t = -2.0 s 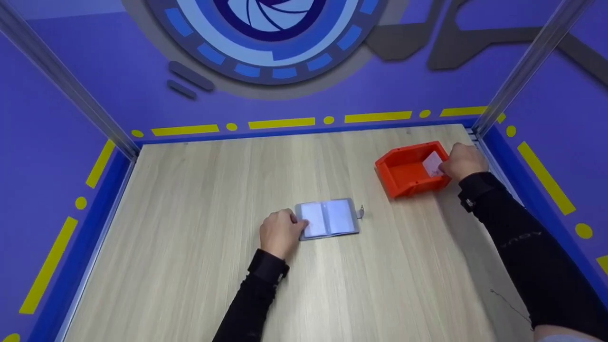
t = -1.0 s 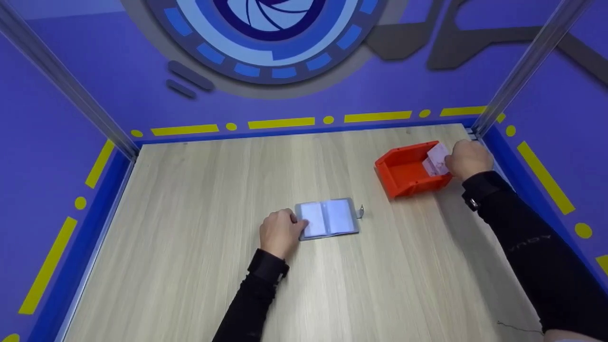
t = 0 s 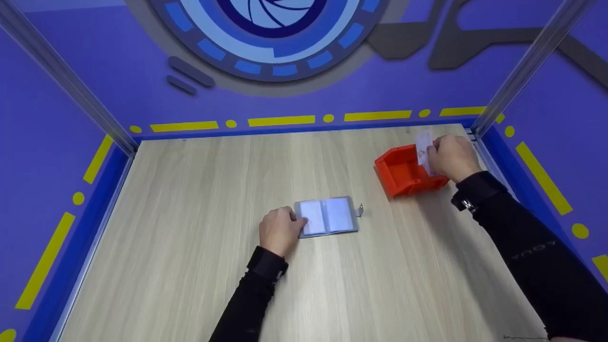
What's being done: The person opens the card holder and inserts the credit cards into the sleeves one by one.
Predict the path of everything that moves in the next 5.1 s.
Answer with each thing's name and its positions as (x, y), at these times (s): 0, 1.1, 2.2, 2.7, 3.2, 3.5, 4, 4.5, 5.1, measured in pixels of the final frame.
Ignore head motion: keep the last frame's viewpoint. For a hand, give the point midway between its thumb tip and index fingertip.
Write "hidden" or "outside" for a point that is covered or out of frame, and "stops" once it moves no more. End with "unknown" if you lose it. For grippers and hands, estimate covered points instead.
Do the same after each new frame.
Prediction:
pale pink card: (425, 152) (364, 164) (334, 207) (333, 208) (330, 208) (329, 210) (326, 210) (323, 211) (320, 214)
right hand: (433, 156) (377, 170) (346, 208) (344, 209) (341, 211) (341, 212) (338, 212) (337, 215) (335, 220)

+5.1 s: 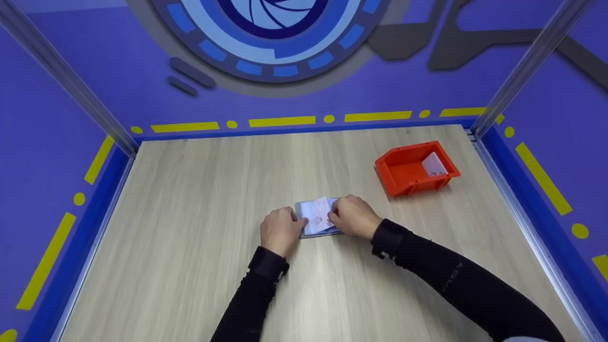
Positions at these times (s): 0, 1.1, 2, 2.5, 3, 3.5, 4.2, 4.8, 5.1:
right hand: (335, 220) (330, 223) (335, 207) (344, 203) (344, 206) (344, 206) (344, 207) (339, 201) (336, 201)

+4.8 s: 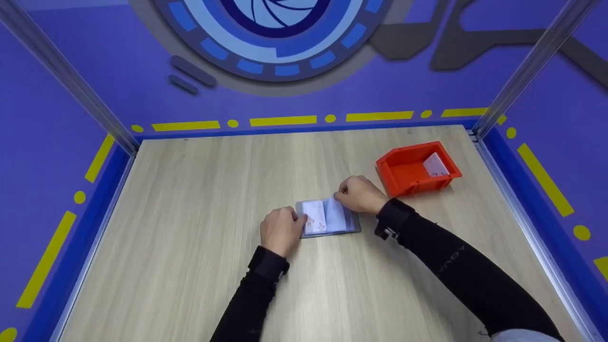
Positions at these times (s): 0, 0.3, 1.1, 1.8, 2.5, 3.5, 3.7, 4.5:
right hand: (340, 201) (337, 201) (318, 204) (313, 209) (313, 210) (375, 170) (395, 161) (451, 171)

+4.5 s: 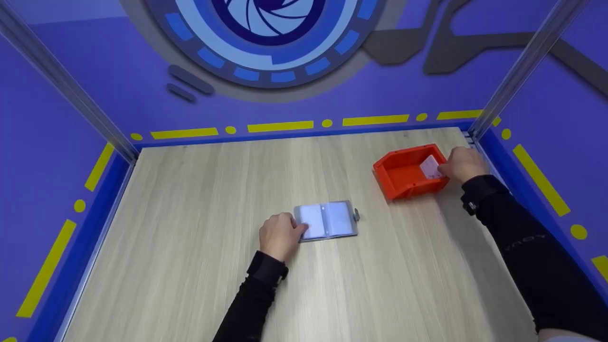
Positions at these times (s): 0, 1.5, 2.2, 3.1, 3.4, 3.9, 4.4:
pale pink card: (430, 167) (434, 161) (436, 160) (373, 165) (352, 184) (333, 210) (328, 214)
right hand: (447, 173) (448, 171) (449, 168) (386, 171) (364, 190) (346, 213) (343, 220)

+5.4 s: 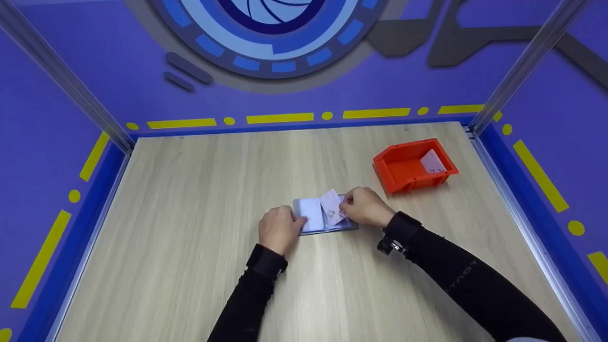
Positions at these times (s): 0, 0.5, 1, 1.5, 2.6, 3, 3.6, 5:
pale pink card: (333, 207) (331, 208) (329, 208) (326, 209) (317, 212) (313, 213) stops
right hand: (348, 212) (347, 214) (345, 213) (342, 214) (334, 220) (329, 220) (328, 221) (349, 201)

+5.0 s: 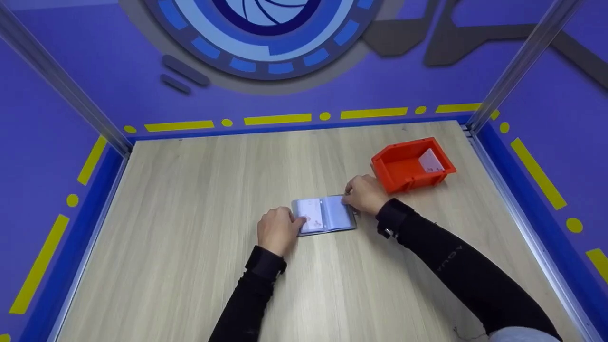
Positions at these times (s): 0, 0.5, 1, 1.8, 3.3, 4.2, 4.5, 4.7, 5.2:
right hand: (347, 201) (344, 201) (342, 200) (340, 201) (319, 198) (309, 208) (326, 195) (351, 178) (423, 157)

